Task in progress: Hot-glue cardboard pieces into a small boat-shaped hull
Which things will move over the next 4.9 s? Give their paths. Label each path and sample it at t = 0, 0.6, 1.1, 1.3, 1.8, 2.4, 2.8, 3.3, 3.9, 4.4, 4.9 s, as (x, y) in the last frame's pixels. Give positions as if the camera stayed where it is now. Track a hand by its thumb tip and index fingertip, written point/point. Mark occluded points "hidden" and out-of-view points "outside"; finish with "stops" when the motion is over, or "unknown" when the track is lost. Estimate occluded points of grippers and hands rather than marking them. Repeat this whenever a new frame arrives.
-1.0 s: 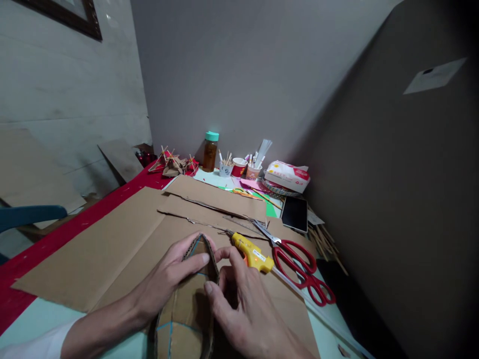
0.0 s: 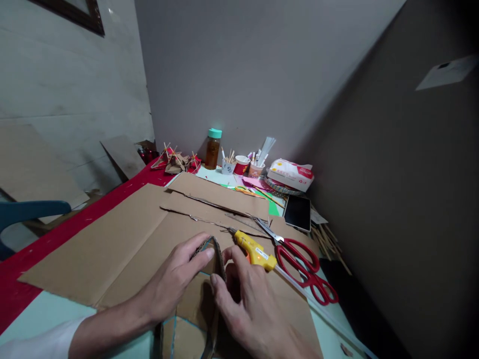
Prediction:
cardboard boat hull: (192, 304) (193, 303) (202, 289) (202, 286) (202, 287) (217, 229) (236, 215) (229, 222) (227, 225) stops
left hand: (210, 248)/(213, 235) (209, 249)/(208, 239) (213, 240)/(210, 234) (204, 225)/(202, 219) (204, 242)/(203, 240) (186, 203)/(190, 211) (194, 269)/(199, 238) (193, 291)/(209, 251) outside/(219, 321) unknown
right hand: (215, 277)/(220, 279) (213, 281)/(219, 281) (223, 260)/(221, 250) (229, 256)/(225, 256) (223, 280)/(220, 277) (238, 257)/(233, 261) (282, 230)/(260, 240) (274, 236)/(255, 248) (272, 234)/(253, 248) (267, 234)/(252, 248) (259, 239)/(247, 250)

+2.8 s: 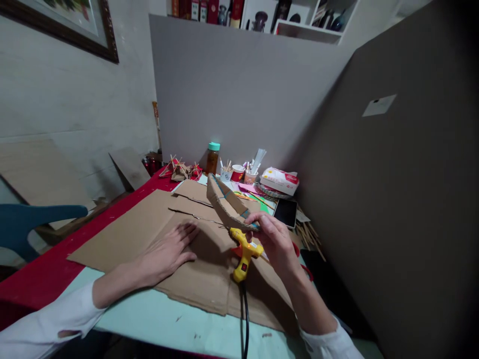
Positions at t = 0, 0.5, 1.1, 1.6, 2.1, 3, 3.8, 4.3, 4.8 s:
cardboard boat hull: (228, 205) (224, 210) (222, 213) (222, 214) (220, 213) (229, 242) (229, 253) (231, 246) (229, 250)
left hand: (198, 255)/(202, 233) (197, 269)/(210, 241) (191, 333)/(217, 286) unknown
right hand: (260, 216)/(247, 226) (254, 220)/(242, 231) (253, 219)/(242, 233) (251, 220)/(241, 232) (245, 223)/(237, 234) (234, 230)/(235, 217) (236, 234)/(233, 225) (233, 234)/(234, 217) (236, 242)/(232, 235)

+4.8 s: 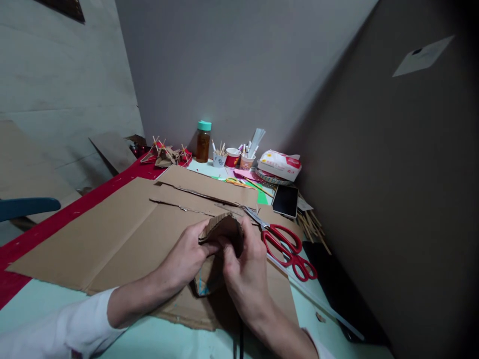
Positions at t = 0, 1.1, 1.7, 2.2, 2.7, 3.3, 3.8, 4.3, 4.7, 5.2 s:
cardboard boat hull: (217, 253) (218, 255) (221, 249) (218, 246) (216, 251) (213, 259) (211, 265) (208, 270) (207, 272) (217, 260)
left hand: (229, 244)/(231, 229) (214, 241)/(229, 228) (220, 230)/(225, 226) (210, 224)/(216, 228) (209, 225)/(217, 232) (212, 218)/(219, 211) (210, 222)/(223, 221) (212, 217)/(222, 211) (210, 220)/(220, 216) (213, 201)/(219, 192)
right hand: (227, 241)/(222, 233) (229, 240)/(217, 220) (228, 227)/(231, 205) (222, 237)/(214, 222) (222, 241)/(214, 233) (221, 232)/(217, 213) (223, 239)/(214, 231) (219, 242)/(212, 231) (220, 247)/(212, 238) (225, 232)/(220, 217)

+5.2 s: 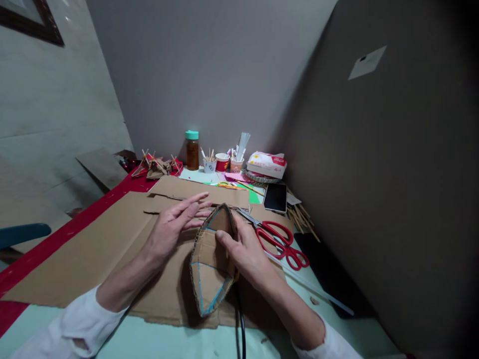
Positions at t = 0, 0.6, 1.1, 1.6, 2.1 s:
cardboard boat hull: (213, 259) (221, 257) (219, 256) (205, 237) (203, 255)
left hand: (204, 205)/(210, 196) (210, 228)/(215, 238) (213, 251)/(230, 221) (196, 239)/(209, 208) (205, 233)/(211, 218)
right hand: (218, 232)/(213, 219) (218, 228)/(212, 213) (213, 237)/(214, 212) (235, 217)/(225, 220) (214, 237)/(214, 243)

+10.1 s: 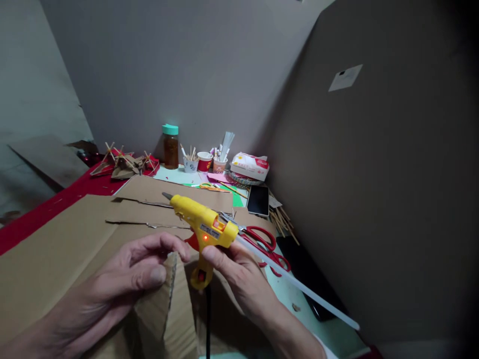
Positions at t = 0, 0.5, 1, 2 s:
cardboard boat hull: (166, 307) (160, 319) (163, 329) (162, 305)
yellow hot glue gun: (204, 224) (197, 227) (182, 232) (172, 228)
left hand: (172, 267)/(178, 258) (178, 259)/(177, 256) (181, 275)/(182, 266) (172, 271)/(174, 264)
right hand: (201, 246)/(193, 239) (203, 239)/(196, 231) (189, 242)/(180, 249) (245, 249)/(230, 235)

